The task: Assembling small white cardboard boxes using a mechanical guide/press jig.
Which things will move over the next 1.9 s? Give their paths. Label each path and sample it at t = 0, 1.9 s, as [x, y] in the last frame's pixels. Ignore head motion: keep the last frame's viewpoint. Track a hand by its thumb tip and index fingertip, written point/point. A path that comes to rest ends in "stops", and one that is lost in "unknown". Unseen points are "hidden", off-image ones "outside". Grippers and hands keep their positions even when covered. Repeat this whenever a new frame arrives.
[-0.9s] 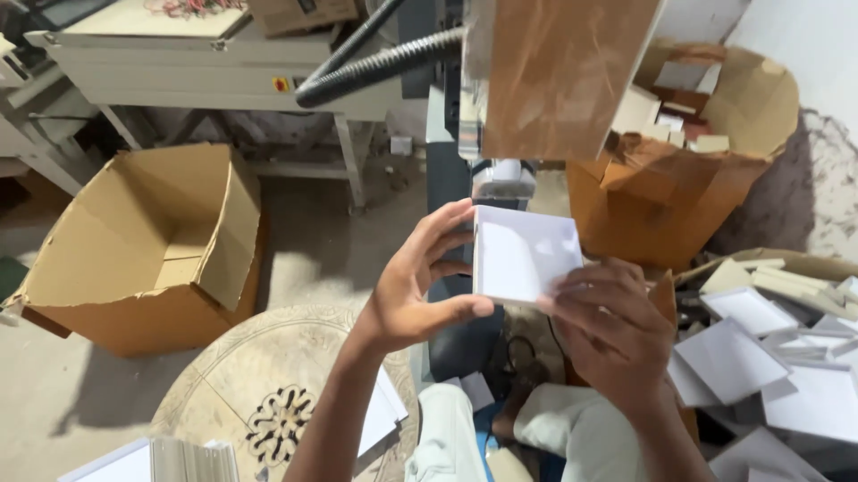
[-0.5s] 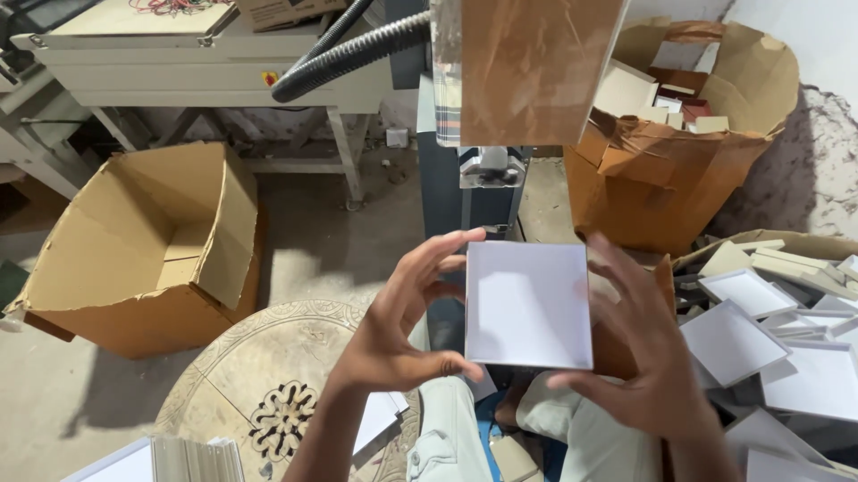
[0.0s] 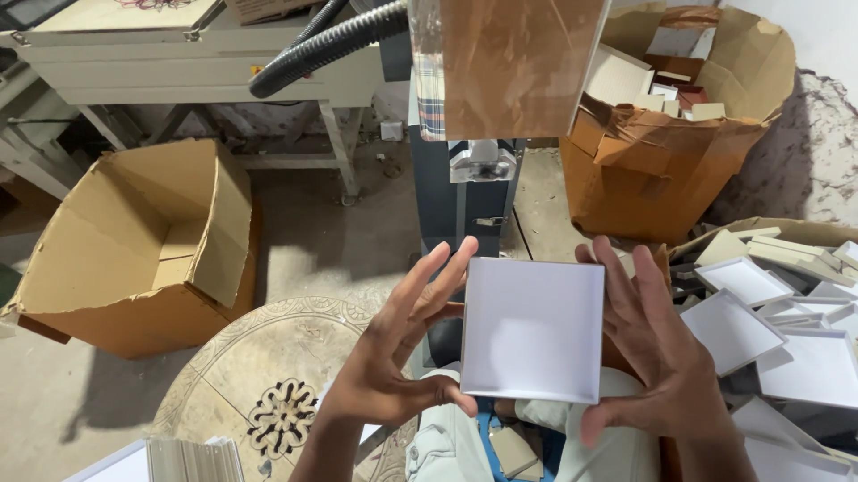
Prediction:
shallow square white cardboard box: [532, 331] [771, 456]
left hand: [475, 419]/[441, 250] [367, 423]/[362, 412]
right hand: [586, 436]/[638, 251] [775, 438]/[827, 409]

